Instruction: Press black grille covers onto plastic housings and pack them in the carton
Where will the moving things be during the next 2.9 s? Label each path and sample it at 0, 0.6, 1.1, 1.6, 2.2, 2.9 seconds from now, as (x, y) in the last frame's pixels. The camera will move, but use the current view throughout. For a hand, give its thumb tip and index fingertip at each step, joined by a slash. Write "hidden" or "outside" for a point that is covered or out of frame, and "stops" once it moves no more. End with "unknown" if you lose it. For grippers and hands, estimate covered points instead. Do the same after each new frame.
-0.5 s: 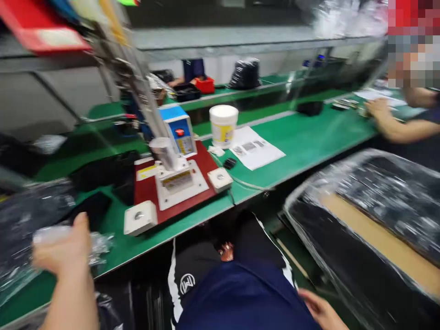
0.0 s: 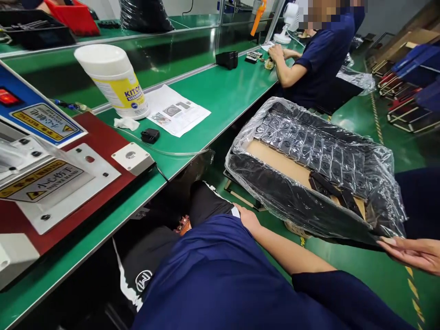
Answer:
crumpled clear plastic wrap: hidden (168, 244) (196, 221) (185, 227) (203, 219) (197, 218)
white tissue: hidden (254, 202) (220, 197) (225, 197) (232, 196) (231, 177)
right hand: (231, 216)/(233, 208) (261, 206)/(257, 206) (228, 209)/(223, 204) (251, 173)/(240, 179) (247, 171)/(239, 170) (258, 174)/(257, 175)

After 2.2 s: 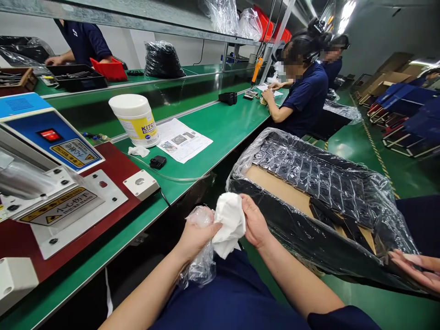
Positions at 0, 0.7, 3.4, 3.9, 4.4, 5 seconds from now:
crumpled clear plastic wrap: (200, 247) (194, 246) hidden (163, 257) (174, 258) (168, 259)
white tissue: (229, 224) (228, 204) (183, 281) (204, 207) (191, 222) (190, 226)
left hand: (223, 223)/(212, 222) (204, 210)/(200, 207) unknown
right hand: (243, 199)/(236, 197) (253, 202)/(252, 203) (201, 285)/(181, 229) (208, 198)/(209, 201) (199, 203)/(198, 211) (200, 202)/(197, 202)

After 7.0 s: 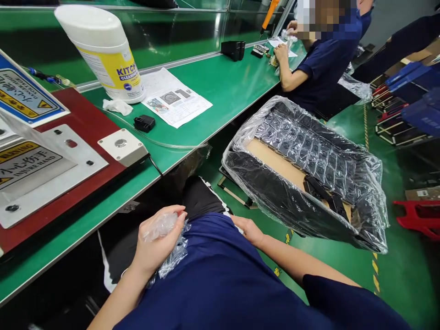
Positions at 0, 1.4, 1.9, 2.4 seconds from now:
left hand: (183, 215)/(183, 211) (174, 222)/(178, 217) (178, 217)/(181, 215) (176, 219)/(176, 214)

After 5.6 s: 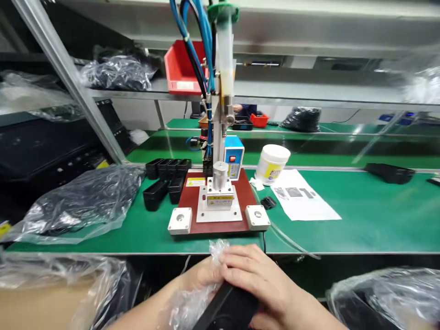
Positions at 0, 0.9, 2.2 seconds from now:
crumpled clear plastic wrap: (195, 295) (188, 180) (195, 177)
black grille cover: (227, 310) (222, 163) (221, 164)
left hand: (230, 274)/(242, 273) (209, 156)/(209, 153) (206, 155)/(210, 154)
right hand: (238, 319)/(221, 274) (221, 171)/(231, 159) (220, 170)/(228, 161)

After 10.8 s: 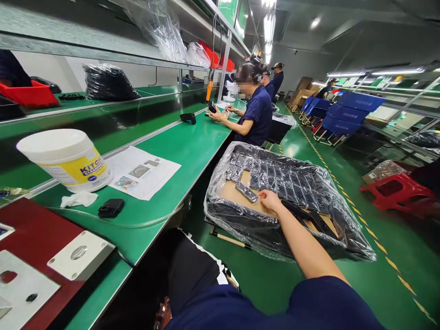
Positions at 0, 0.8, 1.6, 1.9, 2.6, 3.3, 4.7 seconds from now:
black plastic housing: hidden (288, 203) outside hidden hidden hidden hidden
right hand: (257, 196)/(259, 194) (280, 202)/(286, 200) unknown

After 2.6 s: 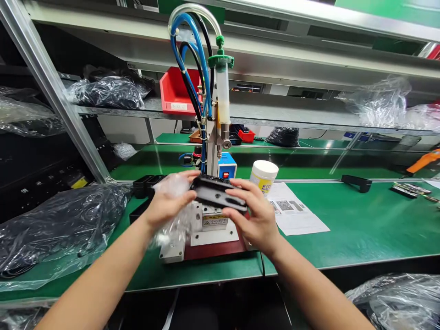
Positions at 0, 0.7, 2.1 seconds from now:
crumpled clear plastic wrap: (173, 211) (186, 193) (184, 193)
black plastic housing: (219, 194) (215, 180) (217, 181)
left hand: (198, 191)/(197, 174) (202, 169)/(204, 172) (201, 171)/(205, 172)
right hand: (224, 210)/(224, 194) (225, 180)/(223, 187) (233, 179)/(229, 171)

